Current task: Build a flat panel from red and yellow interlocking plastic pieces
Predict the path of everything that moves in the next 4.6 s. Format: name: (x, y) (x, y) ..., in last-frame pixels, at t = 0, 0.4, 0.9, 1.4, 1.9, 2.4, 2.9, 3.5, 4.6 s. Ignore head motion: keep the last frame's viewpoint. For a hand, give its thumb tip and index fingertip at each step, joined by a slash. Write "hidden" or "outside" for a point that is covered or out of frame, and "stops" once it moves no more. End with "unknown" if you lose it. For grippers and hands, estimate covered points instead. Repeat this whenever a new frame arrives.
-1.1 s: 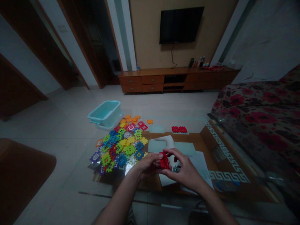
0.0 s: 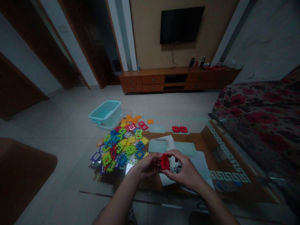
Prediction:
red interlocking plastic block: (165, 162) (161, 154) (161, 150) (161, 150) (161, 150) (161, 150) (160, 150) (164, 146) (192, 129)
left hand: (162, 156)/(164, 159) (159, 148)/(160, 151) (159, 147)/(159, 146) (161, 148)/(161, 146) (159, 148)/(159, 146) (159, 148)/(159, 146) (159, 147)/(159, 145) (153, 142)/(156, 143) (152, 137)/(162, 139)
right hand: (166, 170)/(164, 157) (164, 163)/(167, 148) (163, 157)/(163, 155) (163, 157)/(164, 156) (163, 158)/(164, 156) (164, 156)/(164, 155) (163, 157)/(164, 155) (166, 152)/(167, 151) (192, 131)/(195, 133)

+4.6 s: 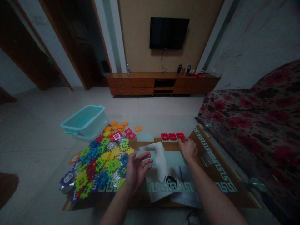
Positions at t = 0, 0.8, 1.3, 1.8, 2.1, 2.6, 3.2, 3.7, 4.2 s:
left hand: (137, 151)/(149, 153) (134, 150)/(147, 153) (132, 150)/(146, 153) (133, 151)/(147, 153) (133, 151)/(146, 153) (132, 151)/(146, 152) (132, 151)/(146, 153) (133, 149)/(143, 150) (136, 160)/(132, 154)
right hand: (181, 139)/(184, 140) (180, 141)/(185, 141) (180, 141)/(185, 141) (179, 141)/(184, 141) (179, 141)/(184, 141) (179, 141)/(184, 141) (180, 141)/(185, 141) (183, 143)/(186, 142) (176, 160)/(176, 156)

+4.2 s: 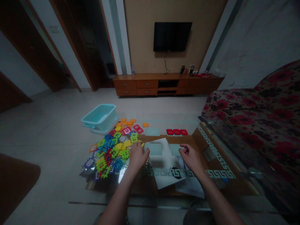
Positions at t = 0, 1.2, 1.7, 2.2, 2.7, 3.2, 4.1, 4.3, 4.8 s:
red interlocking window tile: (139, 130) (139, 130) (139, 130) (141, 130) (148, 134) (164, 157) (168, 156) stops
red interlocking square tile: (136, 128) (136, 128) (136, 128) (138, 127) (145, 130) (157, 150) (149, 154) (149, 156) (160, 157)
left hand: (146, 148)/(142, 144) (137, 147)/(134, 144) (140, 136)/(139, 133) (142, 133)/(143, 134) (143, 129)/(144, 131) (155, 145)/(154, 148) (152, 156)/(151, 153) (150, 152)/(155, 151) (158, 154)/(161, 153)
right hand: (181, 149)/(180, 147) (169, 172)/(170, 171) (169, 170)/(169, 169) (169, 168)/(170, 168) (169, 167)/(169, 166) (166, 153)/(165, 149) (168, 153)/(165, 152) (168, 153)/(166, 151) (170, 153)/(167, 148)

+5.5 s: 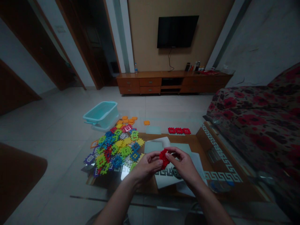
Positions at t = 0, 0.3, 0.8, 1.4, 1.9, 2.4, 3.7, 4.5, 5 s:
left hand: (164, 162)/(165, 155) (163, 160)/(164, 156) (162, 157)/(164, 162) (163, 160)/(165, 164) (162, 158)/(165, 162) (164, 164)/(164, 170) (164, 164)/(162, 166) stops
right hand: (166, 153)/(165, 150) (164, 155)/(162, 152) (160, 169)/(158, 152) (160, 171)/(158, 154) (162, 168)/(160, 152) (164, 167)/(160, 150) (166, 165)/(161, 153) (168, 163)/(164, 152) (167, 163)/(163, 152)

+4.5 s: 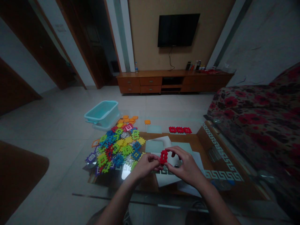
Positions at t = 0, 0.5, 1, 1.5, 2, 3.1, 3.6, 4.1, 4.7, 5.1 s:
red interlocking window tile: (164, 157) (163, 157) (164, 156) (166, 154) (166, 154) (164, 156) (160, 149) (163, 131) (166, 130) (166, 129)
red interlocking square tile: (163, 157) (163, 157) (164, 156) (166, 154) (166, 154) (164, 156) (160, 150) (163, 131) (166, 130) (166, 130)
left hand: (163, 163)/(163, 164) (166, 166)/(163, 164) (166, 168)/(164, 164) (164, 163)/(164, 159) (165, 163)/(165, 160) (163, 165)/(162, 162) (155, 155)/(155, 155) (159, 135)/(159, 135) (163, 132)/(162, 132) (163, 132)/(162, 132)
right hand: (169, 162)/(165, 151) (168, 162)/(164, 151) (169, 161)/(167, 150) (170, 157)/(170, 148) (170, 156)/(169, 148) (168, 158)/(167, 151) (170, 159)/(169, 154) (165, 166)/(164, 164) stops

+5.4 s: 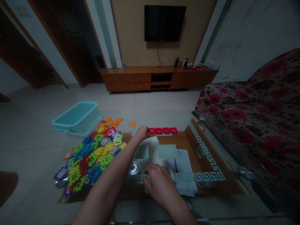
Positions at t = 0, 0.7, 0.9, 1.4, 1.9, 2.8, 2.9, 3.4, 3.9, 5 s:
left hand: (148, 134)/(148, 134) (148, 135)/(148, 135) (148, 135)/(148, 135) (148, 135)/(147, 134) (148, 135)/(148, 134) (148, 136)/(147, 134) (148, 136)/(147, 133) (130, 145)/(129, 140) (111, 159)/(110, 154) (118, 179)/(119, 167)
right hand: (146, 176)/(145, 176) (146, 177)/(146, 176) (146, 178)/(146, 177) (146, 177)/(146, 177) (146, 177)/(146, 177) (146, 178)/(146, 179) (147, 178)/(147, 178) (146, 186)/(148, 184) (147, 197)/(150, 194) (151, 189)/(154, 189)

